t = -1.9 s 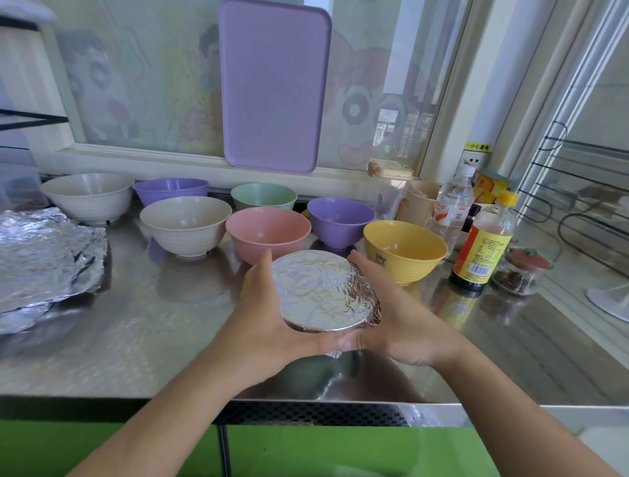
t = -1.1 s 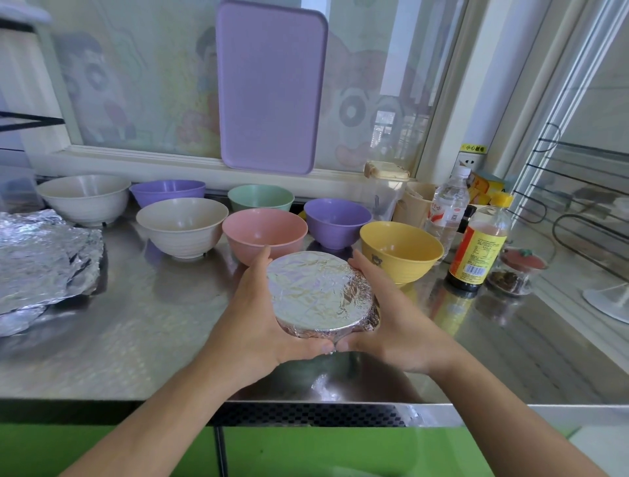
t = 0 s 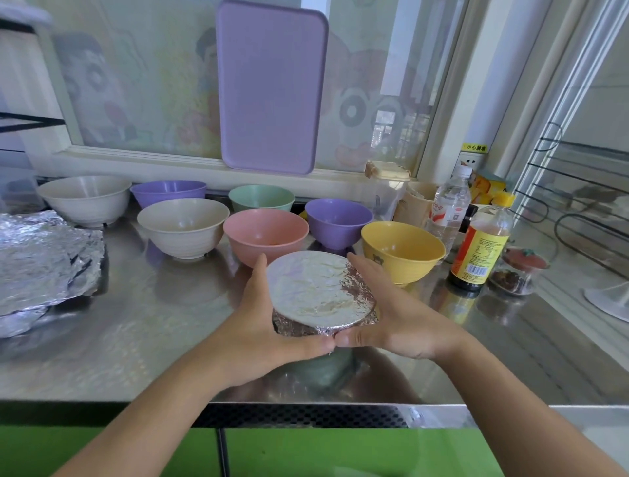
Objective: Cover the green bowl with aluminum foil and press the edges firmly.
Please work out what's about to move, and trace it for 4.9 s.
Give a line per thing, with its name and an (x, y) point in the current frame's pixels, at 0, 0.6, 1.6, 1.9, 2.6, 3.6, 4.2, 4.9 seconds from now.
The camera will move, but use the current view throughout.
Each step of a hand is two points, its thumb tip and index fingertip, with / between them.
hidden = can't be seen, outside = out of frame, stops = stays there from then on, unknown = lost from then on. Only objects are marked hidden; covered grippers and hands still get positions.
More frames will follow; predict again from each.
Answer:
left hand: (332, 345)/(260, 247) (329, 341)/(260, 242) (337, 356)/(270, 243) (337, 359)/(272, 241) (354, 359)/(275, 237) (342, 361)/(273, 241) (329, 358)/(268, 245) (313, 343)/(246, 248)
right hand: (335, 342)/(347, 255) (349, 298)/(355, 243) (335, 352)/(351, 255) (349, 346)/(354, 256) (331, 346)/(355, 251) (325, 361)/(353, 247) (344, 283)/(352, 251) (356, 272)/(345, 255)

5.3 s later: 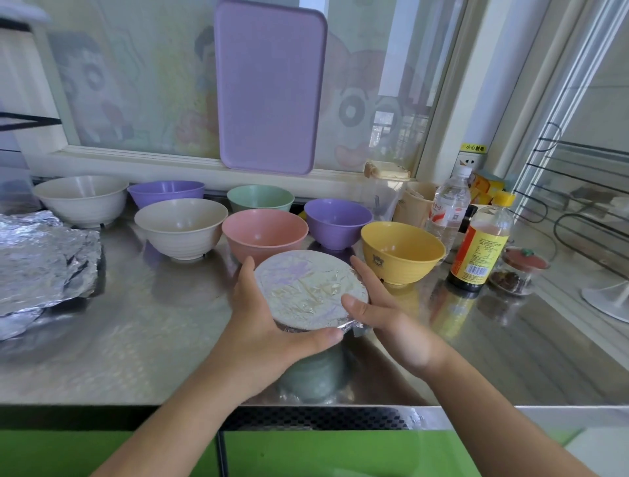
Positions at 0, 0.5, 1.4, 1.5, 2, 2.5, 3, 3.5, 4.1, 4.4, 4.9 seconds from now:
aluminum foil sheet: (310, 290) (311, 291) (322, 295) (323, 297) (321, 299) (322, 300) stops
left hand: (340, 345)/(253, 247) (335, 342)/(255, 245) (351, 352)/(283, 255) (350, 352)/(295, 263) (328, 350)/(278, 242) (355, 351)/(292, 254) (352, 353)/(299, 260) (353, 352)/(300, 254) (349, 351)/(299, 268) (349, 351)/(295, 257) (349, 352)/(298, 260)
right hand: (339, 298)/(345, 259) (348, 268)/(346, 246) (355, 272)/(338, 269) (354, 265)/(337, 269) (349, 258)/(328, 269) (361, 267)/(337, 285) (372, 323)/(381, 298) (340, 350)/(345, 358) (352, 348)/(357, 359) (351, 346)/(371, 369) (352, 354)/(372, 375)

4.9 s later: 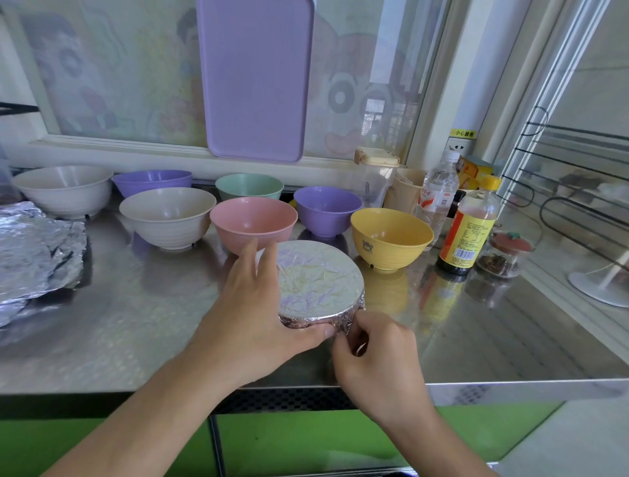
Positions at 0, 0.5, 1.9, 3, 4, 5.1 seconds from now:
aluminum foil sheet: (314, 283) (314, 283) (302, 285) stops
left hand: (336, 334)/(285, 245) (334, 335)/(285, 244) (314, 343)/(242, 245) (330, 339)/(250, 245) (335, 341)/(246, 246) (326, 340)/(240, 245)
right hand: (341, 336)/(360, 356) (338, 324)/(352, 347) (346, 237)/(331, 239) (339, 249)/(319, 252) (361, 248)/(326, 252) (360, 248)/(336, 245)

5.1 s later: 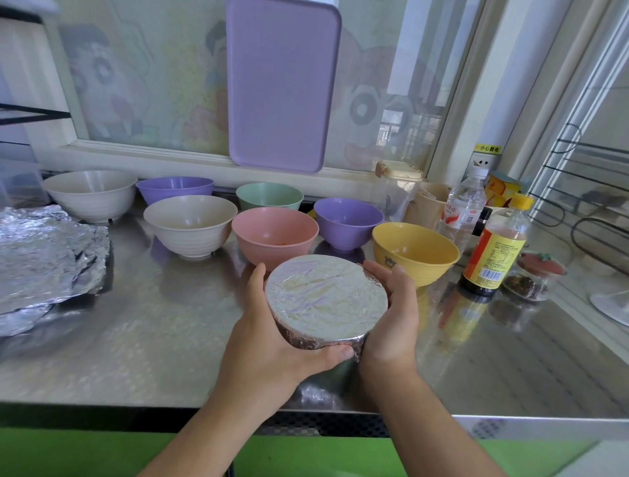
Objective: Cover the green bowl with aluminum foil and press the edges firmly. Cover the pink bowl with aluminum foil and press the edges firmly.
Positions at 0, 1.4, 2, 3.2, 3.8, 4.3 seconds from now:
aluminum foil sheet: (325, 300) (254, 296) (114, 281) (102, 277) stops
green bowl: hidden (255, 321) (119, 307) (108, 302) stops
pink bowl: (275, 234) (275, 234) (275, 234) (279, 234) (279, 237) (327, 272)
left hand: (354, 365)/(265, 259) (252, 355)/(219, 273) (103, 333)/(64, 263) (253, 236)/(250, 230) (253, 230)/(258, 233) (303, 265)/(296, 271)
right hand: (390, 268)/(361, 261) (308, 274)/(273, 270) (174, 250)/(151, 253) (312, 254)/(300, 249) (315, 234)/(309, 239) (359, 271)/(355, 273)

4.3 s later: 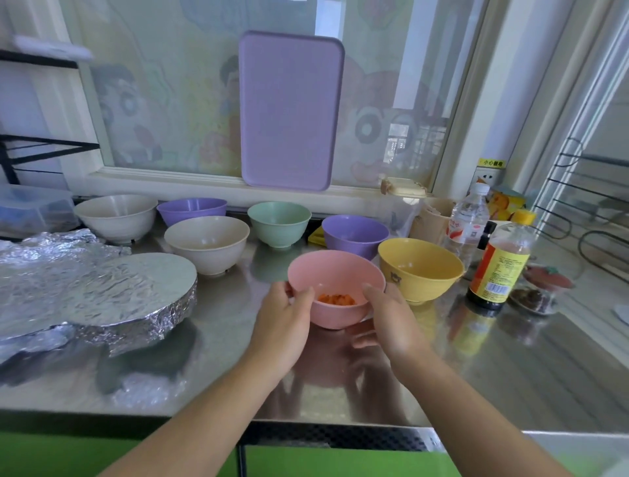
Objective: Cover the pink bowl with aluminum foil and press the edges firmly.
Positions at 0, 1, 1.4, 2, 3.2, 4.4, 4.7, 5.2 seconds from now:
aluminum foil sheet: (39, 280) (38, 287) (48, 282) (23, 274) (333, 274) (326, 313) (341, 318) (328, 334)
left hand: (311, 283)/(305, 288) outside outside outside (295, 268)/(294, 282) (263, 287)/(259, 301) (318, 266)/(322, 252) (316, 306)/(304, 309)
right hand: (364, 287)/(362, 289) (4, 358)/outside outside outside (396, 288)/(392, 286) (405, 307)/(413, 316) (392, 265)/(390, 253) (343, 298)/(346, 306)

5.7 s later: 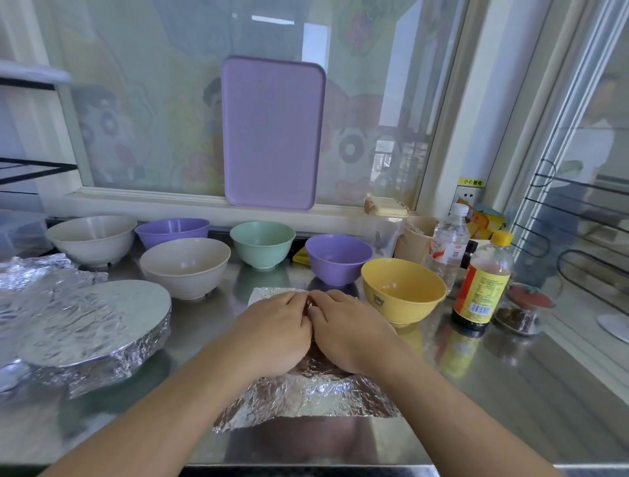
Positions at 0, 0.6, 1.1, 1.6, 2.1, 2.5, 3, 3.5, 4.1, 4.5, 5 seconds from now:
aluminum foil sheet: (313, 361) (316, 361) (311, 352) (321, 347) (314, 353) (317, 355) (316, 354) (317, 349) (311, 348) (319, 342) (319, 339)
left hand: (310, 308)/(310, 295) (290, 337)/(289, 328) (312, 345)/(290, 292) (316, 336)/(287, 288) (340, 369)/(290, 288) (346, 391)/(287, 290) (333, 393)/(291, 283) (357, 365)/(291, 282) (350, 372)/(288, 284) (329, 376)/(276, 287) (328, 392)/(274, 284)
right hand: (317, 306)/(311, 311) (325, 328)/(330, 308) (306, 313)/(305, 290) (331, 337)/(335, 321) (310, 300)/(303, 287) (328, 308)/(325, 301) (333, 319)/(336, 304) (324, 304)/(324, 294) (324, 312)/(327, 312) unknown

